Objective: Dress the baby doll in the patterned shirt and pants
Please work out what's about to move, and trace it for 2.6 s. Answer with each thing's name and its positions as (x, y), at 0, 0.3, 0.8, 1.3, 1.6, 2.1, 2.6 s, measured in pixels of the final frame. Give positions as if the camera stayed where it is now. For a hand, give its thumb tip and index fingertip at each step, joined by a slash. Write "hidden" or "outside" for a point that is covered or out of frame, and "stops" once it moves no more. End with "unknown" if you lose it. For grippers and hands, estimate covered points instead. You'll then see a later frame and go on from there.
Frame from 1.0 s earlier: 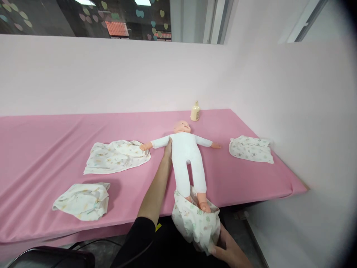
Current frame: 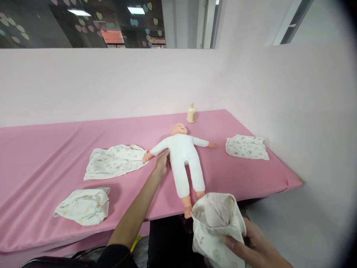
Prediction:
green-patterned baby pants: (218, 231) (214, 203) (212, 194) (205, 187) (216, 135) (213, 173) (234, 168)
left hand: (173, 148)/(176, 151) (198, 206)/(198, 188) (177, 186)/(167, 180) (171, 163)/(168, 161) (193, 114)/(183, 110) (224, 124)/(214, 110) (237, 189)/(229, 163)
right hand: (226, 237)/(219, 229) (211, 191)/(211, 193) (244, 183)/(231, 162) (237, 158)/(245, 156) (254, 111)/(257, 110) (222, 140)/(224, 132) (244, 117)/(246, 115)

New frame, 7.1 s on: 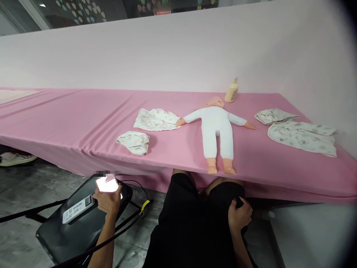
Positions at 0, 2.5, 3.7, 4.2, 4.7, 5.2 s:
yellow-patterned baby shirt: (157, 120) (157, 120) (141, 113) (163, 122) (202, 147) (208, 126)
smartphone: (107, 184) (105, 219) hidden (88, 240) hidden hidden
left hand: (122, 183)/(99, 189) (110, 189)/(98, 189) (126, 99)/(124, 99) (158, 71)/(157, 75) (158, 116)/(157, 118) (160, 101)/(166, 96)
right hand: (235, 200)/(241, 198) (236, 196)/(239, 195) (237, 196)/(240, 195) (225, 199)/(226, 191) (283, 105)/(272, 108) (336, 63)/(330, 85)

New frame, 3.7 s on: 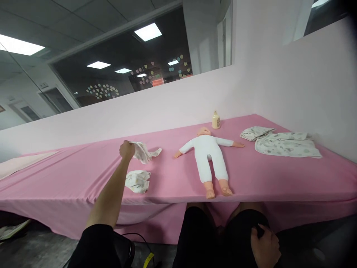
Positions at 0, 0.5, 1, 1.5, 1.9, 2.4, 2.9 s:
yellow-patterned baby shirt: (143, 153) (157, 156) (188, 170) (192, 152) (195, 171) (191, 187) (187, 225)
left hand: (132, 144)/(130, 144) (148, 126)/(149, 128) (151, 152)/(151, 154) (155, 141)/(159, 137) (226, 180)/(225, 185) (167, 149)/(177, 153) (154, 199)/(152, 211)
right hand: (255, 227)/(260, 225) (219, 218)/(221, 210) (222, 130)/(218, 133) (236, 107)/(240, 116) (179, 113)/(181, 123) (197, 170)/(193, 148) (218, 195)/(218, 205)

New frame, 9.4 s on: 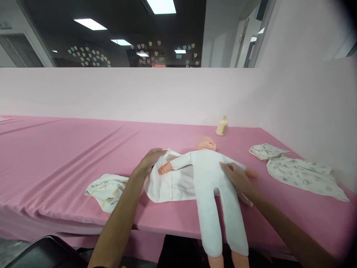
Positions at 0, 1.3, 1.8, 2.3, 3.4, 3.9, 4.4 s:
baby doll with white body: hidden hidden hidden (212, 174) (212, 174) (205, 173) (202, 173)
yellow-patterned baby shirt: (173, 182) (185, 181) (192, 176) (184, 176) (186, 177) (184, 163) (228, 178)
left hand: (169, 152)/(165, 157) (197, 146)/(194, 151) (200, 142)/(197, 144) (187, 174)/(186, 164) (195, 165)/(199, 158) (228, 166)/(230, 161) (227, 159)/(228, 154)

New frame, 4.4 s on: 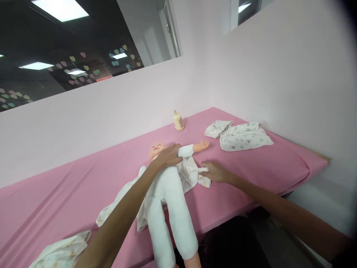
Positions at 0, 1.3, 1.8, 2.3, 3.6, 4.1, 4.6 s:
baby doll with white body: (164, 182) (167, 193) (168, 194) (168, 191) (168, 187) stops
yellow-patterned baby shirt: (190, 173) hidden hidden (197, 170) (192, 170) (189, 173) (193, 175)
left hand: (179, 158)/(180, 153) (186, 167)/(189, 158) (200, 157)/(199, 150) (193, 159)/(190, 158) (147, 189)/(146, 189) (146, 206)/(145, 195) (141, 206)/(140, 209)

